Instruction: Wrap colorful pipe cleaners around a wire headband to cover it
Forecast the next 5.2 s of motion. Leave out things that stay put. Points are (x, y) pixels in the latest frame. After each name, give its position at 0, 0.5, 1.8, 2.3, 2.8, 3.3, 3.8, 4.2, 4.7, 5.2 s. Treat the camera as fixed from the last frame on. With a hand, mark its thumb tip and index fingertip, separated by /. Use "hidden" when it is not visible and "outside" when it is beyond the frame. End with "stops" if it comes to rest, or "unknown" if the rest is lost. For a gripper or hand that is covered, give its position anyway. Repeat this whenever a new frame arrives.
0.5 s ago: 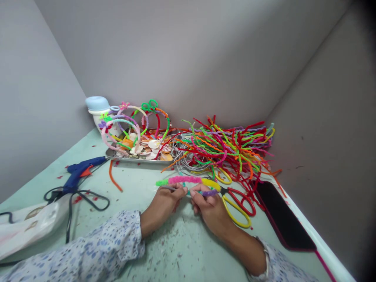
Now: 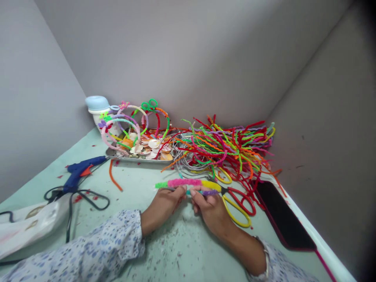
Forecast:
multicolored wire headband: (189, 183) (186, 184) (196, 182) (194, 192) (190, 186) (191, 185) (189, 180) (190, 181) (191, 177) (186, 205)
teal pipe cleaner: (189, 193) (188, 194) (191, 187) (188, 181) (185, 178) (185, 179) (188, 189) (189, 189) (188, 188) (185, 187)
left hand: (185, 185)/(183, 202) (184, 191)/(182, 202) (186, 191)/(184, 196) (192, 193)/(187, 197) (188, 190)/(185, 200) (187, 189)/(182, 204) (186, 190)/(179, 203) (187, 190)/(179, 206) (187, 188)/(184, 194) (182, 190)/(179, 193)
right hand: (193, 190)/(194, 206) (192, 192)/(195, 208) (197, 185)/(196, 201) (196, 186)/(195, 196) (196, 189)/(196, 206) (196, 188)/(196, 206) (193, 186)/(195, 205) (194, 186)/(196, 205) (195, 186)/(195, 200) (189, 197)/(187, 196)

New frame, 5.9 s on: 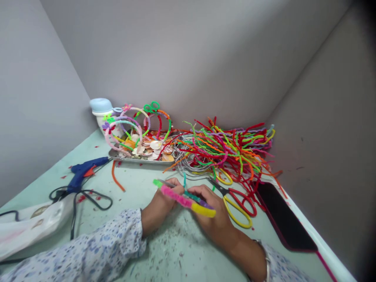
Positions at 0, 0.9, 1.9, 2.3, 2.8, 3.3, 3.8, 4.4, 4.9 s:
multicolored wire headband: (184, 201) (185, 190) (199, 163) (199, 167) (198, 174) (200, 188) (200, 172) (198, 177) (195, 177)
teal pipe cleaner: (186, 189) (186, 183) (191, 188) (192, 189) (193, 189) (193, 192) (193, 190) (190, 200) (189, 199)
left hand: (182, 190)/(178, 194) (187, 191)/(185, 199) (190, 190)/(189, 185) (190, 188)/(190, 186) (189, 188)/(191, 189) (191, 189)/(194, 200) (189, 188)/(193, 198) (192, 191)/(192, 205) (189, 191)/(185, 201)
right hand: (192, 200)/(188, 193) (193, 200)/(191, 204) (195, 189)/(196, 191) (196, 189)/(196, 192) (196, 189)/(196, 191) (198, 192)/(196, 197) (197, 190)/(198, 190) stops

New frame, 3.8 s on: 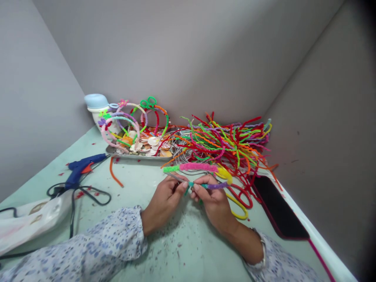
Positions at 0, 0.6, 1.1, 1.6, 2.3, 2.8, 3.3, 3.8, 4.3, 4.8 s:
multicolored wire headband: (197, 167) (196, 172) (192, 172) (191, 167) (189, 179) (189, 183) (196, 172) (196, 174) (193, 182) (190, 194)
teal pipe cleaner: (191, 185) (188, 194) (187, 193) (185, 193) (186, 194) (187, 193) (190, 192) (192, 190) (192, 189) (186, 182)
left hand: (187, 182)/(191, 192) (189, 185)/(189, 199) (187, 186)/(183, 196) (187, 187)/(184, 196) (184, 183)/(181, 197) (186, 185)/(185, 195) (190, 190)/(190, 192) (191, 190)/(190, 192) (191, 189)/(189, 192) (189, 188)/(185, 191)
right hand: (195, 184)/(196, 185) (195, 185)/(195, 184) (193, 187)/(193, 186) (193, 187)/(191, 181) (193, 188)/(189, 187) (196, 187)/(191, 189) (195, 185)/(195, 183) (195, 186)/(194, 184) (194, 186)/(196, 198) (194, 190)/(192, 188)

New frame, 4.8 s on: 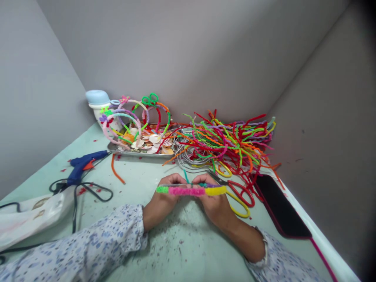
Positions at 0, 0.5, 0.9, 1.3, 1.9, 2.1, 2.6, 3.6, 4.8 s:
multicolored wire headband: (192, 191) (191, 186) (190, 183) (191, 180) (188, 179) (188, 179) (192, 173) (191, 179) (192, 188)
teal pipe cleaner: (187, 179) (186, 179) (183, 176) (188, 186) (189, 187) (189, 187) (190, 184) (189, 185) (188, 179)
left hand: (191, 186)/(187, 188) (192, 187)/(187, 190) (190, 186)/(187, 193) (189, 183)/(188, 196) (185, 192)/(185, 198) (185, 194)/(187, 199) (189, 180)/(185, 191) (187, 193)/(191, 200) (194, 190)/(189, 191)
right hand: (196, 188)/(194, 185) (196, 186)/(194, 185) (195, 186)/(192, 193) (193, 186)/(191, 193) (193, 188)/(190, 192) (193, 188)/(190, 189) (194, 185)/(194, 185) (194, 187)/(194, 192) (192, 190)/(194, 188)

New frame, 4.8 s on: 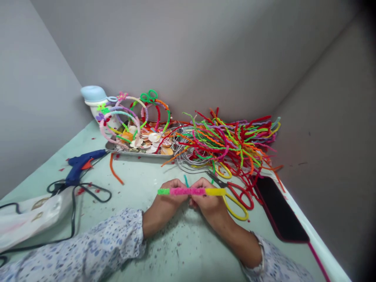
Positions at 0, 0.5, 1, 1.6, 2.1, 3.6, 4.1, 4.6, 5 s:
multicolored wire headband: (192, 191) (191, 194) (190, 196) (194, 192) (196, 192) (190, 186) (191, 187) (191, 186) (190, 181)
teal pipe cleaner: (187, 182) (186, 182) (185, 182) (187, 178) (184, 178) hidden hidden hidden (185, 198)
left hand: (193, 192)/(188, 194) (193, 189)/(187, 193) (190, 188)/(185, 194) (189, 191)/(193, 188) (187, 190)/(193, 186) (186, 186)/(188, 186) (189, 187)/(188, 188) (190, 186)/(189, 192) (190, 187)/(180, 201)
right hand: (191, 193)/(193, 191) (192, 190)/(193, 190) (193, 191)/(192, 194) (195, 189)/(194, 193) (195, 185)/(193, 191) (195, 190)/(194, 190) (195, 189)/(194, 191) (196, 190)/(194, 191) (195, 189)/(194, 201)

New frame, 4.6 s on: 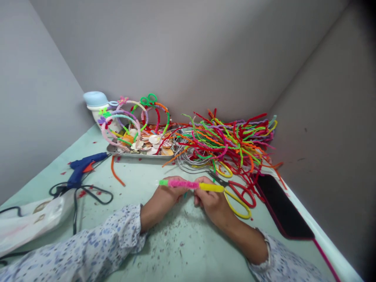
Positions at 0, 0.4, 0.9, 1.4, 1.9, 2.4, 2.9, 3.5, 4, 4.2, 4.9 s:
multicolored wire headband: (192, 185) (191, 181) (190, 178) (190, 183) (192, 186) (191, 182) (199, 183) (197, 183) (196, 176) (194, 176) (194, 182)
teal pipe cleaner: hidden (187, 197) (186, 197) (187, 194) (188, 195) (187, 193) (189, 193) (190, 193) (192, 191) stops
left hand: (190, 185)/(190, 191) (190, 186)/(181, 201) (196, 184)/(190, 200) (190, 184)/(189, 194) (188, 185)/(182, 196) (190, 187)/(190, 198) (186, 188)/(186, 193) (188, 187)/(186, 193) (191, 189)/(192, 191) stops
right hand: (197, 189)/(195, 190) (196, 188)/(196, 200) (194, 188)/(196, 204) (196, 189)/(197, 205) (196, 189)/(195, 198) (195, 187)/(197, 207) (197, 186)/(197, 194) (197, 186)/(197, 202) (196, 188)/(196, 197) (196, 190)/(195, 196) (195, 184)/(196, 205)

